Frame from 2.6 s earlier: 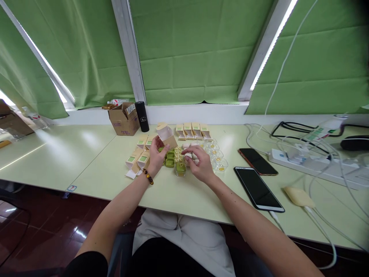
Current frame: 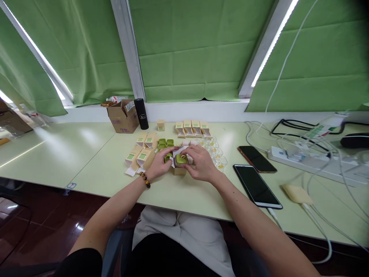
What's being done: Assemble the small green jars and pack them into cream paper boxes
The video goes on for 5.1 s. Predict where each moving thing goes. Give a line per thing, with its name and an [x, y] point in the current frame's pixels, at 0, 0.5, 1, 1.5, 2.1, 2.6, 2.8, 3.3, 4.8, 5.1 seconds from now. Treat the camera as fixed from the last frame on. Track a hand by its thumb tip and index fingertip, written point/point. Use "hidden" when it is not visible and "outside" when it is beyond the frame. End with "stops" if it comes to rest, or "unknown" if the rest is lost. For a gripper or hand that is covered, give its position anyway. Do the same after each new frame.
left hand: [171, 162]/[179, 149] [170, 162]/[179, 148] [171, 163]/[181, 149] [171, 160]/[179, 149] [176, 160]/[174, 151] [174, 161]/[176, 160] [174, 162]/[176, 160] [175, 165]/[175, 164] [168, 160]/[170, 164] [168, 159]/[174, 160]
right hand: [182, 163]/[182, 158] [182, 158]/[182, 161] [182, 161]/[181, 165] [191, 156]/[189, 148] [183, 159]/[185, 147] [188, 161]/[185, 156] [186, 161]/[186, 160] [182, 165]/[186, 166] [191, 164]/[182, 154] [188, 165]/[183, 155]

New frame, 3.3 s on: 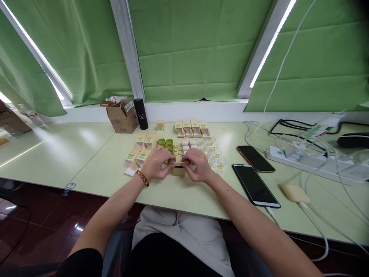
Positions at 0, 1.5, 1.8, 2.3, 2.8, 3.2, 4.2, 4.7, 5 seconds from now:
cream paper box: [179, 168] [180, 166] [180, 167] [181, 166] [181, 165] [168, 124] [161, 128] stops
left hand: [174, 165]/[174, 163] [168, 160]/[170, 164] [167, 159]/[173, 160] [169, 158]/[173, 159] [181, 170]/[187, 156] [169, 131]/[171, 120] [159, 139]/[160, 138] [160, 137]/[162, 134] [162, 133]/[164, 130]
right hand: [181, 165]/[185, 165] [190, 163]/[181, 153] [187, 164]/[182, 154] [194, 155]/[188, 148] [195, 153]/[189, 146] [193, 153]/[188, 145] [187, 156]/[182, 149] stops

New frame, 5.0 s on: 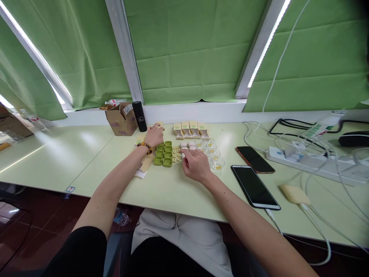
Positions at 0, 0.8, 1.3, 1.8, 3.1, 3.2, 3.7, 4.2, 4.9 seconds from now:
green square jar lid: [167, 162] [166, 157] [165, 153] [177, 150] [165, 145] [165, 145] [166, 146] [172, 150] [176, 154]
small cream hanging loop: hidden hidden hidden hidden hidden hidden [175, 159] [180, 151] [179, 153]
left hand: [161, 135]/[163, 132] [168, 165]/[167, 168] [166, 156]/[168, 158] [173, 148]/[175, 152] [162, 144]/[168, 144] [162, 144]/[167, 145] [164, 145]/[167, 146] [171, 149]/[176, 148] [175, 154]/[181, 150]
right hand: [186, 159]/[180, 154] [181, 161]/[180, 164] [180, 160]/[178, 161] [179, 156]/[183, 143] [179, 165]/[175, 166] [179, 163]/[174, 165] [175, 158]/[176, 157] [184, 149]/[184, 149] [182, 155]/[179, 154]

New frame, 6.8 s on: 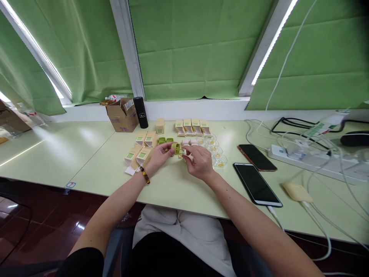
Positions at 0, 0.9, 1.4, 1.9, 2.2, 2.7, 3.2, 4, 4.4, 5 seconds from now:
left hand: [176, 149]/[177, 144] [176, 150]/[174, 152] [176, 150]/[173, 153] [175, 149]/[172, 152] [174, 148]/[172, 151] [176, 152]/[173, 141] [178, 154]/[178, 144] stops

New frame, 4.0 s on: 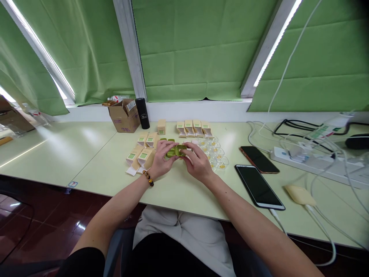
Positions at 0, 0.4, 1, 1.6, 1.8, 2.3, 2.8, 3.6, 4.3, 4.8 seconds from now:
green square jar lid: [180, 151] [181, 151] [180, 150] [178, 153] [178, 152] [180, 151] [170, 142] [169, 142] [172, 143] [173, 144]
white cylindrical insert: hidden hidden hidden hidden hidden hidden [189, 160] [187, 149] stops
left hand: [179, 155]/[179, 144] [179, 155]/[178, 144] [180, 155]/[179, 144] [174, 148]/[172, 157] [169, 146]/[172, 155] [183, 157]/[181, 146] [167, 143]/[166, 136] [167, 144]/[165, 136] [171, 147]/[170, 137] [176, 151]/[171, 140]
right hand: [183, 156]/[178, 152] [184, 156]/[177, 153] [183, 156]/[178, 148] [182, 157]/[178, 146] [179, 157]/[179, 147] [181, 157]/[180, 144] [194, 155]/[190, 152] [190, 149]/[186, 147] [185, 154]/[185, 146] [183, 151]/[185, 144]

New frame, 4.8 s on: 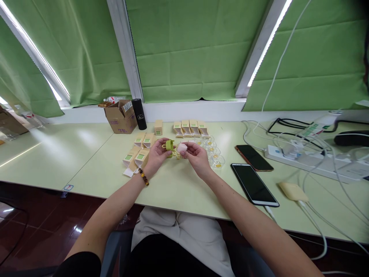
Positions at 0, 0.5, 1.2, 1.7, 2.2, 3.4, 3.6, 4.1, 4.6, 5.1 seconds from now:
green square jar lid: [170, 145] [174, 151] [175, 153] [176, 154] [175, 152] [175, 154] [174, 153] stops
white cylindrical insert: [182, 148] [181, 151] [181, 152] [182, 153] [180, 153] [177, 154] [177, 155] [175, 154] stops
left hand: [173, 151]/[168, 141] [178, 157]/[173, 145] [179, 159]/[175, 147] [180, 160]/[176, 148] [181, 158]/[177, 146] [176, 152]/[179, 154] [178, 154]/[182, 150] [178, 152]/[179, 147] [181, 156]/[180, 148] [178, 153]/[181, 150]
right hand: [179, 151]/[182, 144] [179, 151]/[179, 147] [179, 151]/[177, 152] [180, 151]/[177, 153] [178, 151]/[176, 153] [178, 157]/[174, 149] stops

